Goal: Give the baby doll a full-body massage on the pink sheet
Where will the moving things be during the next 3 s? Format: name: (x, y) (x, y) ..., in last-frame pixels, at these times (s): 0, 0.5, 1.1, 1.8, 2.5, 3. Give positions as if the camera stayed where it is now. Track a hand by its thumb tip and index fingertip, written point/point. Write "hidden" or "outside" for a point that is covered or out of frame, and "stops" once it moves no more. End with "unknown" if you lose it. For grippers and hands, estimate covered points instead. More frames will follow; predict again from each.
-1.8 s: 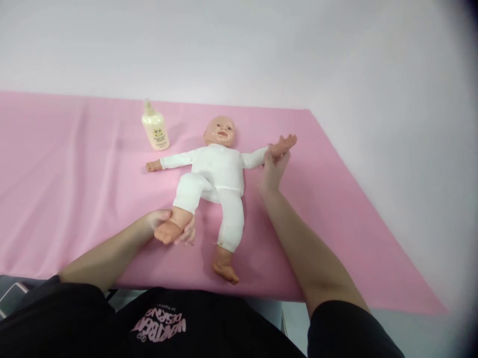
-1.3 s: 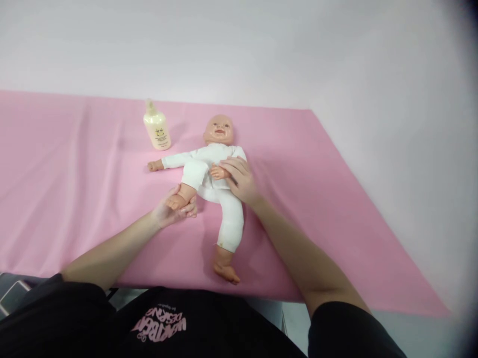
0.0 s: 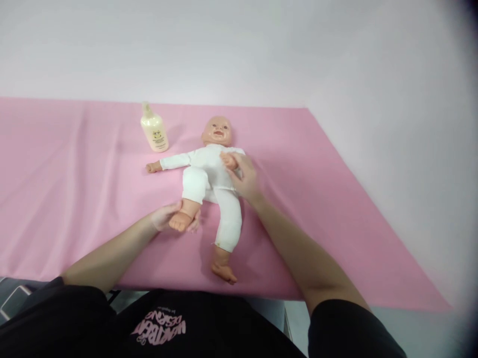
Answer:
left hand: (182, 201)/(194, 219) (183, 230)/(201, 233) (197, 207)/(202, 206) (203, 210)/(203, 197) (245, 155)/(242, 146) (280, 152)/(273, 156)
right hand: (229, 167)/(227, 154) (274, 154)/(277, 148) (262, 152)/(263, 152) (265, 148)/(266, 146) (273, 149)/(276, 146) (275, 149)/(275, 148)

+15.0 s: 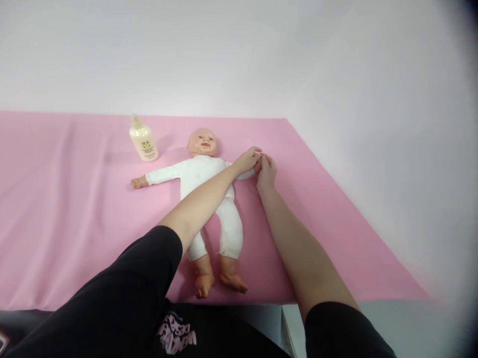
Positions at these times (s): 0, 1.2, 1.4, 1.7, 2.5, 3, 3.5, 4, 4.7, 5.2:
left hand: (258, 156)/(263, 153) (260, 155)/(262, 161) (260, 156)/(264, 161) (259, 149)/(265, 157) (264, 155)/(267, 163) (260, 163)/(262, 165) (262, 155)/(268, 155) (164, 174)/(173, 179) (152, 163)/(149, 165) (163, 175)/(158, 171)
right hand: (264, 155)/(261, 154) (264, 155)/(258, 155) (265, 155)/(257, 155) (256, 155)/(253, 151) (257, 158)/(260, 149) (261, 162)/(265, 158) (264, 161)/(259, 160) (250, 165)/(257, 151) (176, 178)/(169, 159) (159, 187)/(156, 180)

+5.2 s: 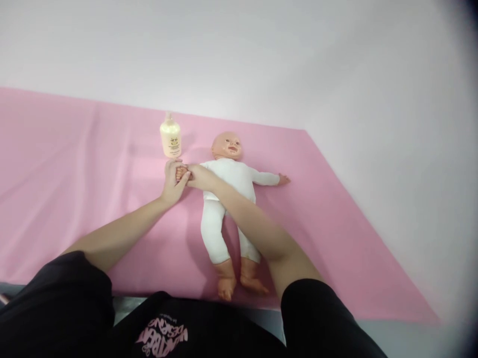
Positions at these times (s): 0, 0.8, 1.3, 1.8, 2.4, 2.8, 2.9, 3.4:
left hand: (190, 172)/(184, 168) (188, 170)/(190, 170) (199, 182)/(199, 173) (195, 182)/(193, 171) (188, 174)/(192, 166) (190, 172)/(190, 167) (194, 175)/(188, 168) unknown
right hand: (182, 183)/(179, 176) (187, 184)/(184, 177) (189, 187)/(185, 186) (189, 187)/(185, 185) (187, 180)/(185, 179) (189, 182)/(182, 175) (189, 181)/(183, 172) (189, 182)/(183, 166)

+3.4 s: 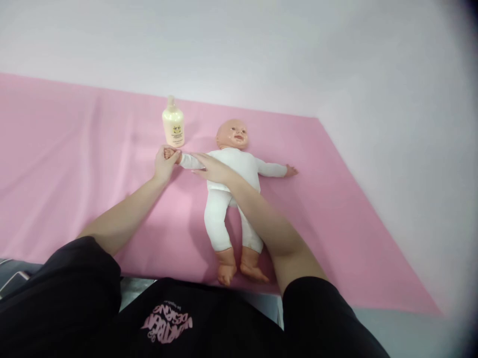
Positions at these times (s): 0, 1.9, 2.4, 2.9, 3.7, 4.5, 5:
right hand: (192, 171)/(186, 155) (228, 272)/(212, 247) (240, 290)/(222, 263) (240, 281)/(221, 255) (226, 266)/(220, 254) (237, 235)/(248, 239) (246, 227)/(250, 236)

